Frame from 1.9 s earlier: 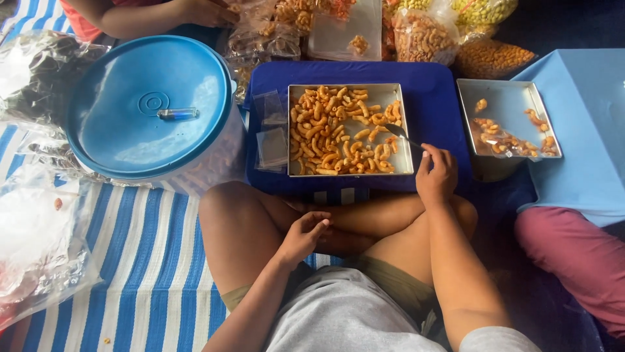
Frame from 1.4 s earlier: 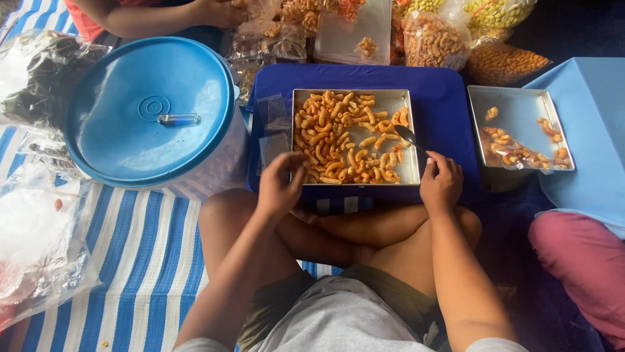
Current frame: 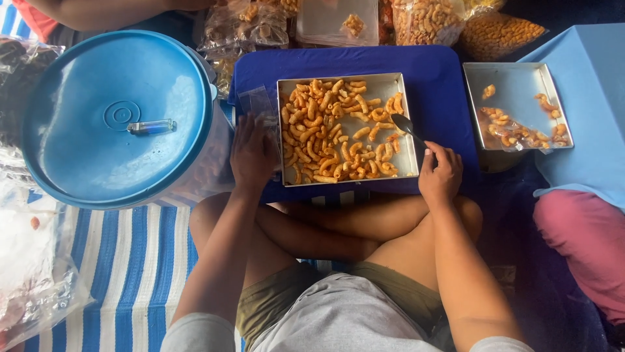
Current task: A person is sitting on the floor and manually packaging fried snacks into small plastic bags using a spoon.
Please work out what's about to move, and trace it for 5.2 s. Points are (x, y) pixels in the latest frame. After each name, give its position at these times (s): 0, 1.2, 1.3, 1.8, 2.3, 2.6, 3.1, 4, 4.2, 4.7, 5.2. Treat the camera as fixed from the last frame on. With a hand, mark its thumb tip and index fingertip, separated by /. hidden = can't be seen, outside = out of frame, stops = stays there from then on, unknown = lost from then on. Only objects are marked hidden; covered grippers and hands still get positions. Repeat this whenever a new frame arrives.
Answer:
metal spoon: (409, 130) (406, 130) (406, 130) (412, 130) (422, 129) (422, 130) (391, 138) (333, 169) (334, 162) (352, 154) (353, 157)
small clear plastic bag: hidden (261, 150) (262, 149) (260, 149) (260, 148) (261, 147) (285, 154) (315, 151) (316, 150) (331, 163) (316, 143)
left hand: (270, 132)/(264, 115) (245, 145)/(247, 136) (243, 146)/(239, 132) (237, 146)/(238, 142) (246, 144)/(239, 132) (247, 141)/(248, 140) (262, 138)/(271, 145) (318, 166)/(325, 173) (325, 166)/(327, 183) (329, 167)/(337, 177) (324, 164)/(331, 160)
right hand: (429, 151)/(425, 144) (425, 150)/(421, 143) (426, 151)/(421, 144) (428, 151)/(426, 145) (434, 152)/(433, 148) (436, 152)/(434, 149) (388, 157)/(391, 151) (321, 174)/(324, 183) (323, 170)/(325, 185) (339, 160)/(333, 174) (337, 166)/(332, 166)

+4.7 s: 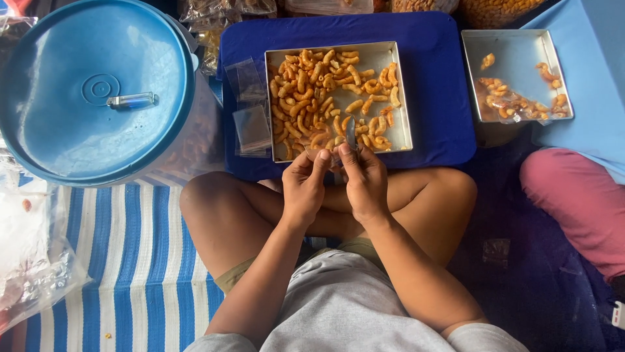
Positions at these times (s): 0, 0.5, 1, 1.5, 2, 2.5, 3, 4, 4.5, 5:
metal spoon: (352, 137) (353, 140) (357, 124) (345, 144) (329, 165) (332, 192) (335, 179) (339, 173) (340, 168) (351, 155)
small clear plastic bag: (330, 147) (314, 127) (337, 162) (340, 173) (335, 183) (335, 198) (334, 190) (327, 190) (329, 186) (326, 172)
left hand: (329, 150)/(336, 161) (323, 148)/(331, 143) (343, 163)/(307, 134) (339, 164)/(335, 151) (333, 178)/(330, 171) (336, 194)/(339, 159) (329, 171)/(333, 179) (341, 173)/(337, 160) (330, 167)/(323, 180) (340, 166)/(335, 161)
right hand: (339, 143)/(333, 158) (337, 149)/(332, 150) (351, 138)/(346, 147) (340, 147)/(339, 161) (331, 159)/(341, 176) (330, 181)/(340, 194) (335, 175)/(335, 179) (342, 166)/(340, 171) (343, 160)/(342, 163) (356, 154)/(348, 150)

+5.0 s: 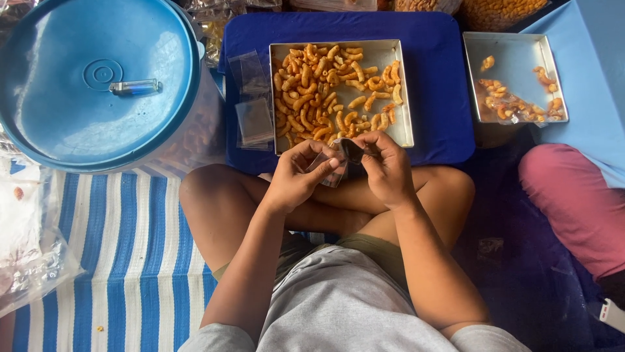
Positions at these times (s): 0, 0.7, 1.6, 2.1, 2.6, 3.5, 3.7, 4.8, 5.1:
metal spoon: (355, 152) (369, 97) (338, 108) (337, 117) (333, 116) (331, 135) (331, 141) (328, 135) (327, 137)
small clear plastic bag: (330, 168) (306, 143) (298, 114) (299, 124) (273, 129) (310, 137) (310, 145) (315, 140) (316, 142)
left hand: (345, 162)/(339, 157) (307, 151)/(301, 146) (292, 124)/(295, 123) (301, 127)/(311, 120) (283, 120)/(247, 103) (294, 123)/(301, 115) (293, 126)/(303, 121) (301, 126)/(312, 130) (307, 127)/(315, 132)
right hand: (360, 151)/(352, 146) (393, 111)/(389, 106) (363, 109)/(357, 105) (361, 115)/(354, 116) (363, 118)/(356, 115) (359, 133)/(351, 133) (360, 137)/(352, 139) (356, 136)/(344, 131) (354, 138)/(342, 138)

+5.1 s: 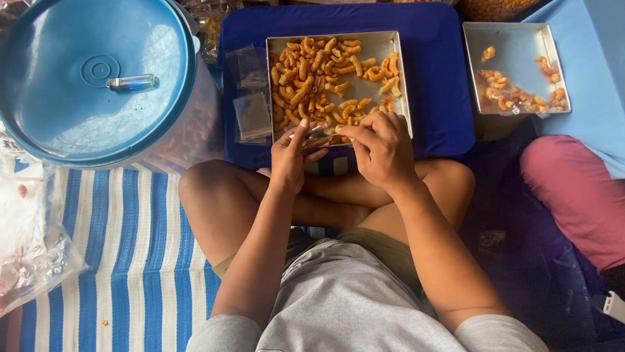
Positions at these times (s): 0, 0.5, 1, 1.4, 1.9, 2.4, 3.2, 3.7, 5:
metal spoon: (324, 131) (323, 125) (353, 97) (338, 107) (342, 96) (329, 107) (333, 104) (351, 105) (326, 98)
small clear plastic bag: (313, 136) (308, 129) (277, 128) (277, 127) (293, 120) (311, 119) (295, 114) (286, 117) (311, 121)
left hand: (304, 121)/(313, 126) (287, 121)/(298, 125) (252, 122)/(263, 124) (254, 122)/(265, 125) (272, 113)/(282, 120) (295, 106)/(303, 110) (280, 105)/(286, 101) (267, 110)/(273, 108) (291, 107)/(303, 106)
right hand: (351, 131)/(339, 132) (357, 126)/(345, 126) (375, 105)/(371, 102) (353, 114)/(346, 112) (370, 103)/(363, 98) (355, 107)/(348, 102) (367, 107)/(357, 104) (372, 107)/(367, 104) (359, 103)/(345, 99)

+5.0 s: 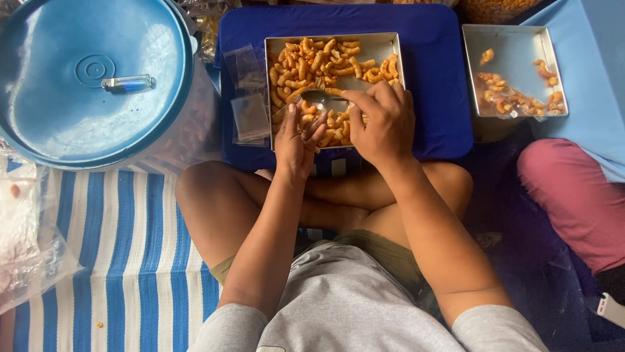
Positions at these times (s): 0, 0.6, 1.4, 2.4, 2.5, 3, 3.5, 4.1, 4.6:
metal spoon: (325, 97) (335, 117) (335, 96) (343, 101) (336, 97) (344, 100) (342, 105) (330, 103) (351, 94)
small clear plastic bag: (310, 119) (296, 113) (305, 117) (291, 115) (292, 112) (284, 113) (287, 114) (314, 119) (294, 113)
left hand: (290, 106)/(302, 104) (278, 101)/(286, 101) (291, 107)/(300, 105) (273, 104)/(278, 95) (275, 102)/(282, 94) (263, 106)/(271, 100) (265, 112)/(277, 105) (294, 108)/(306, 103) (270, 105)/(287, 103)
right hand: (358, 102)/(344, 98) (355, 121)/(349, 118) (362, 102)/(351, 95) (368, 114)/(360, 106) (365, 111)/(354, 101) (365, 106)/(359, 102) (363, 110)/(354, 109) (358, 108)/(350, 101) (375, 100)/(370, 94)

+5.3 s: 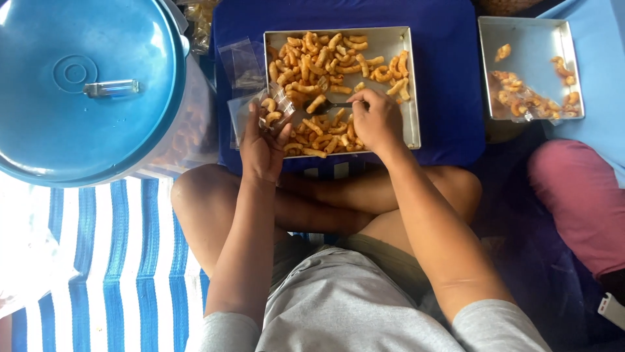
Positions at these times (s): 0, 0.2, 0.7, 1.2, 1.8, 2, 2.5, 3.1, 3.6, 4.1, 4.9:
metal spoon: (334, 105) (341, 98) (335, 93) (325, 105) (330, 91) (326, 96) (332, 85) (330, 99) (378, 93) (345, 133) (310, 129)
small clear plastic bag: (274, 109) (283, 106) (273, 106) (267, 106) (284, 106) (302, 112) (309, 92) (315, 106) (282, 109) (263, 142) (258, 145)
left hand: (250, 107)/(267, 104) (259, 104)/(275, 100) (244, 104)/(257, 100) (240, 106)/(248, 101) (255, 103)/(269, 102) (276, 99)/(295, 99) (274, 103)/(291, 96) (292, 101)/(303, 95) (261, 103)/(270, 97) (241, 138)/(252, 134) (239, 143)/(252, 133)
right hand: (356, 105)/(349, 105) (367, 98)/(359, 99) (363, 95)/(354, 91) (353, 106)/(347, 103) (364, 92)/(353, 93) (349, 98)/(343, 93) (368, 87)/(351, 84) (371, 97)/(354, 98) (396, 112)/(394, 108) (370, 143)/(368, 140) (331, 146)/(329, 147)

